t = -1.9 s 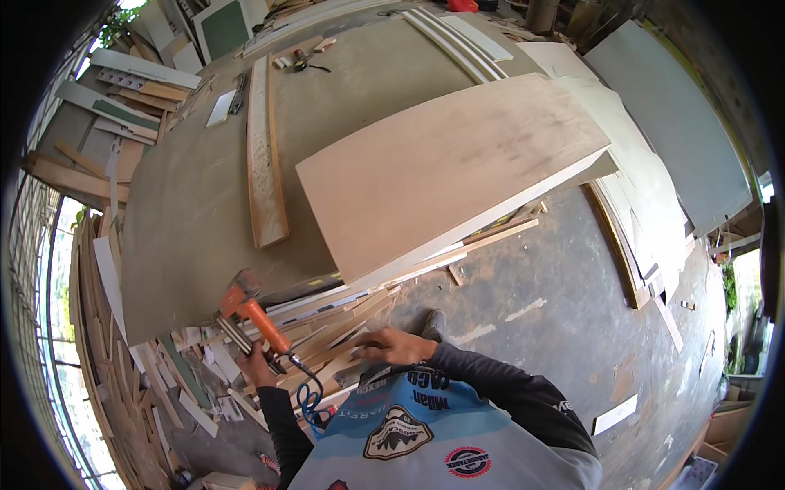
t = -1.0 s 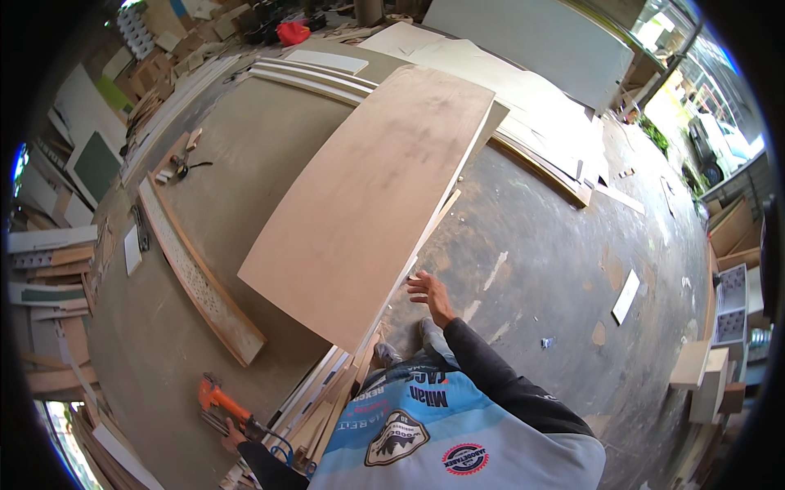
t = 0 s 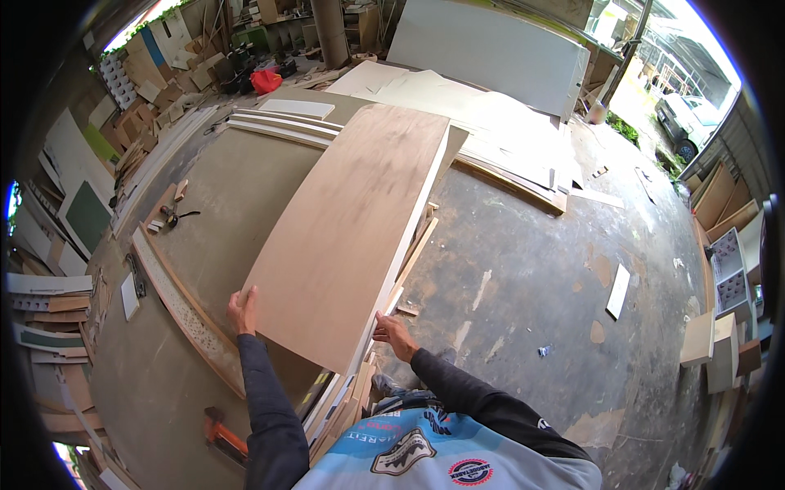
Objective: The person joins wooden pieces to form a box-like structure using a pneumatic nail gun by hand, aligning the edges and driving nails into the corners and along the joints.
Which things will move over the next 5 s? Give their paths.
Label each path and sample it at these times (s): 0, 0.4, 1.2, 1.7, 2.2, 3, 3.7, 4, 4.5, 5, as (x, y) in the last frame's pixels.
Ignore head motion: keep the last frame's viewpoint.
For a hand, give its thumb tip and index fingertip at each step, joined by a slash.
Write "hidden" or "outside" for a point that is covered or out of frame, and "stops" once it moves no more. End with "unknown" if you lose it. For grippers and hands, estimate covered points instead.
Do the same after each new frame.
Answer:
plywood box with two compartments: (356, 227) (385, 234) (487, 211) (503, 200) (504, 184) (462, 141) (422, 136) (411, 138) (394, 161) (386, 171)
left hand: (254, 286)/(246, 290) (305, 324)/(291, 330) (505, 315)/(508, 315) (485, 248)/(499, 262) (429, 172)/(428, 170) (351, 169)/(343, 178) (323, 138)/(328, 173) (331, 133)/(330, 157) (349, 130)/(354, 151) (349, 128)/(359, 143)
right hand: (378, 313)/(370, 321) (438, 315)/(429, 320) (571, 290)/(555, 288) (566, 301)/(556, 300) (596, 251)/(590, 251) (534, 128)/(529, 130) (515, 109)/(504, 115) (512, 116)/(501, 118) (512, 120)/(503, 120) (494, 131)/(494, 121)

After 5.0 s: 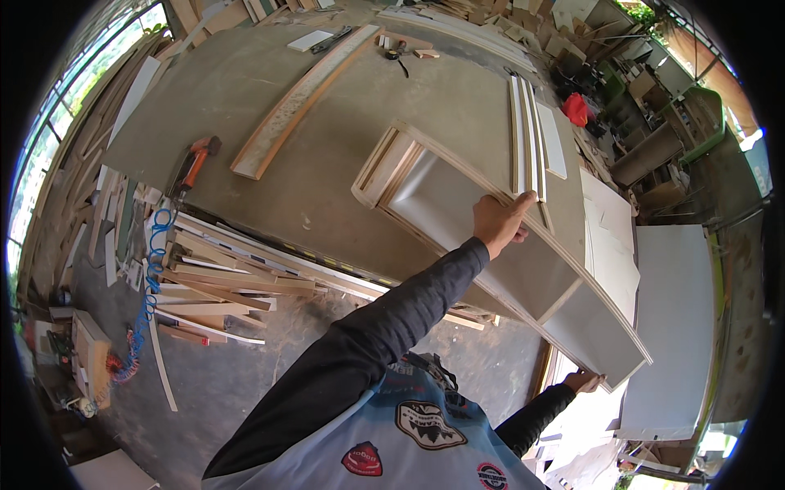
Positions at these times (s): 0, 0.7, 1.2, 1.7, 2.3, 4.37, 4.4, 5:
plywood box with two compartments: (505, 255) (489, 279) (494, 285) (505, 264) (500, 264) stops
left hand: (535, 193)/(524, 212) (468, 289)/(464, 273) (433, 312)/(435, 300) (447, 305)/(449, 317) outside (455, 205)/(458, 179) (453, 204)/(456, 177) (393, 202)/(392, 192)
right hand: (587, 368)/(598, 365) (550, 386)/(555, 380) (525, 369)/(533, 362) (546, 325)/(537, 331) (447, 379)/(446, 385) (462, 218)/(474, 188) (461, 219)/(474, 188) (586, 272)/(602, 264)

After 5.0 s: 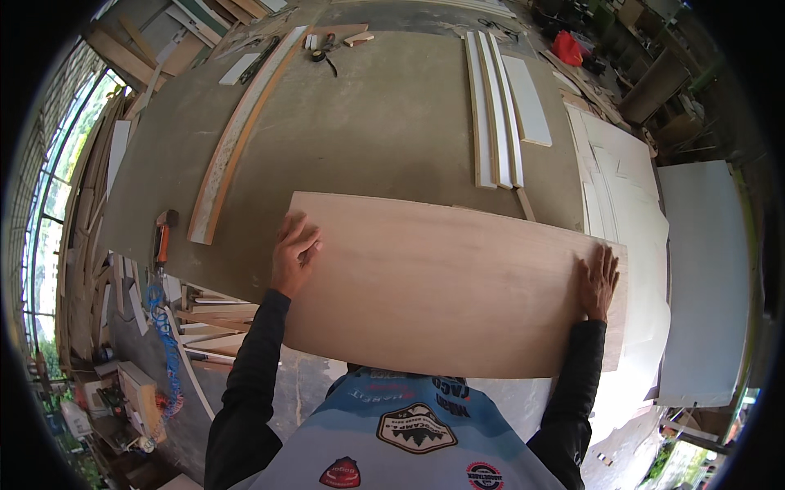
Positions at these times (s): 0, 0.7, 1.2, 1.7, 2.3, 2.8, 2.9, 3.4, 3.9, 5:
plywood box with two compartments: (448, 288) (469, 292) (426, 309) (369, 318) (357, 313) (350, 327) (353, 316) (357, 316) (361, 319) (385, 311)
long plywood strip with white face: (494, 108) (494, 108) (494, 108) (494, 108) (499, 99) (489, 108) (498, 107) (515, 142) (462, 247) (461, 268)
left hand: (318, 245)/(317, 233) (407, 359)/(356, 358) (316, 307)/(294, 293) (357, 410)/(353, 401) (367, 430)/(356, 437) (368, 441)/(364, 447) (366, 432)/(362, 440) (366, 431)/(359, 437) (378, 435)/(369, 433) (368, 414)/(385, 400)
right hand: (582, 262)/(604, 247) (618, 290)/(602, 286) (546, 362)/(548, 344) (513, 376)/(502, 386) (467, 173)/(479, 162) (478, 163)/(478, 163) (493, 159)/(491, 161) (514, 243)/(514, 232) (500, 336)/(490, 323) (534, 341)/(516, 338)

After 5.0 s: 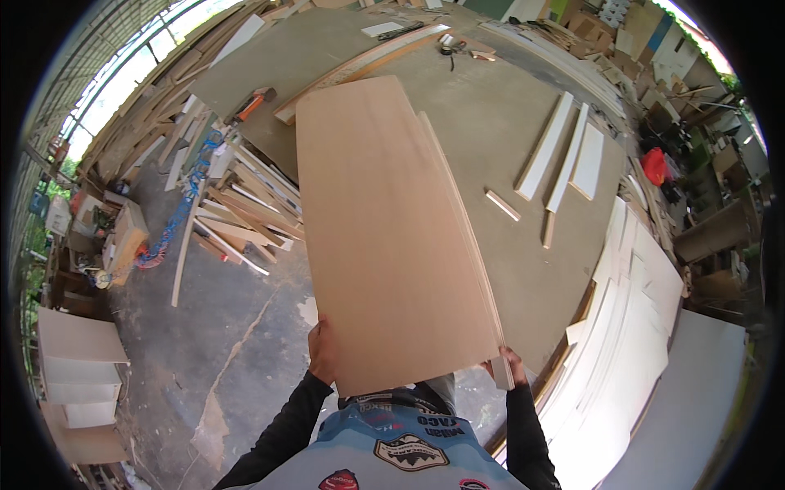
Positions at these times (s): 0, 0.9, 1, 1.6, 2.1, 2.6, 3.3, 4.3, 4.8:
plywood box with two compartments: (392, 239) (435, 162) (423, 162) (397, 176) (390, 180) (399, 173) stops
long plywood strip with white face: (472, 239) (534, 120) (531, 124) (522, 137) (447, 126) (396, 136) (380, 133) (364, 162) (371, 161)
left hand: (320, 314)/(342, 316) (463, 243)/(461, 239) (461, 248)/(458, 244) (452, 267)/(429, 264) (430, 264)/(417, 255) (317, 157)/(293, 147) (239, 89)/(245, 88) (226, 100)/(234, 100) (231, 112)/(237, 106)
right hand: (501, 351)/(485, 344) (592, 164)/(583, 171) (587, 170)/(579, 173) (575, 226)/(576, 211) (570, 241)/(574, 205) (535, 242)/(536, 199) (605, 308)/(610, 297) (586, 334)/(600, 323) (588, 331)/(599, 329)

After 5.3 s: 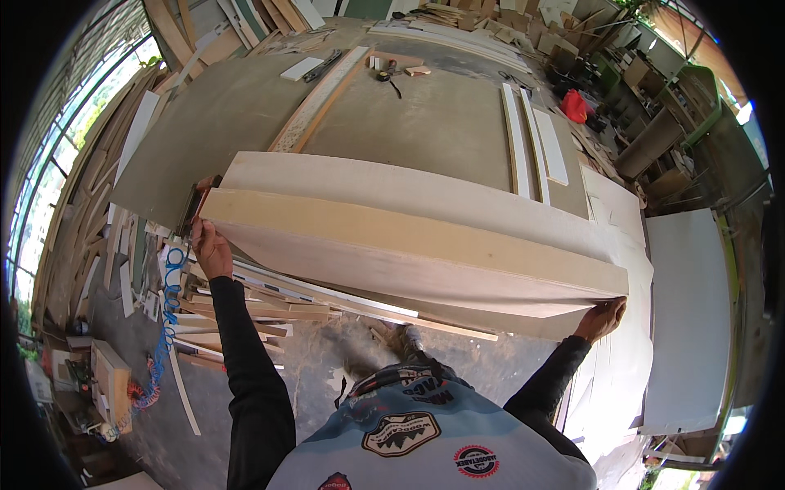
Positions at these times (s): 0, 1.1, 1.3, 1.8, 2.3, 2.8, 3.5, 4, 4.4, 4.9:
long plywood strip with white face: (417, 233) (448, 233) (435, 232) (357, 204) stops
left hand: (203, 222)/(206, 216) (194, 220)/(192, 208) (220, 213)/(213, 202) (243, 282)/(247, 269) (242, 409)/(244, 406) (282, 470)/(288, 470) outside (159, 461)/(162, 459) (167, 486)/(169, 484) (141, 468)/(150, 474)
right hand: (621, 301)/(621, 293) (556, 307)/(543, 300) (562, 313)/(555, 306) (529, 325)/(539, 328) (310, 336)/(317, 332) (223, 369)/(229, 365) (187, 397)/(191, 394) (194, 398)/(197, 392) (120, 410)/(123, 408) (115, 422)/(116, 423)

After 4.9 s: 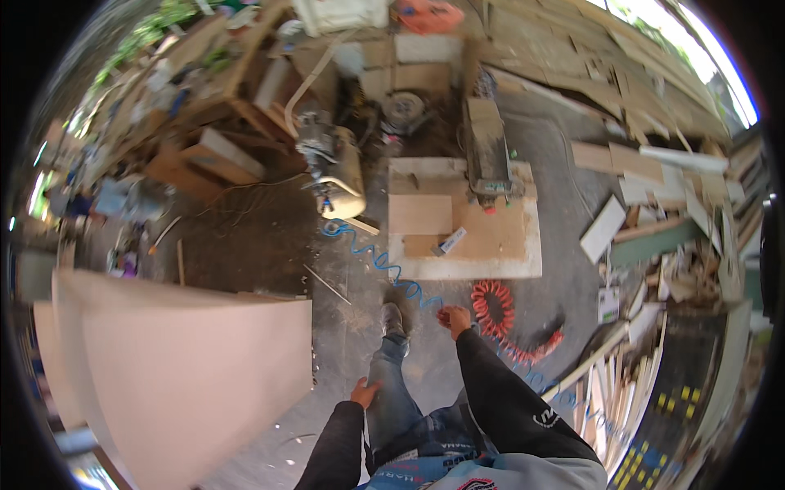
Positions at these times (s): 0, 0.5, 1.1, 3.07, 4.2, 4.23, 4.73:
gray strip of nails: hidden (436, 256) (435, 262) outside (676, 450) (677, 449) (691, 420)
left hand: (379, 381)/(363, 377) (362, 392)/(338, 364) (355, 390)/(334, 360) outside (672, 454)/(672, 452) (673, 454)/(674, 451) (690, 425)/(689, 422)
right hand: (445, 305)/(443, 307) (440, 261)/(438, 262) (436, 260)/(436, 262) outside (650, 483)/(648, 480) (654, 478)/(652, 476) (678, 440)/(675, 442)

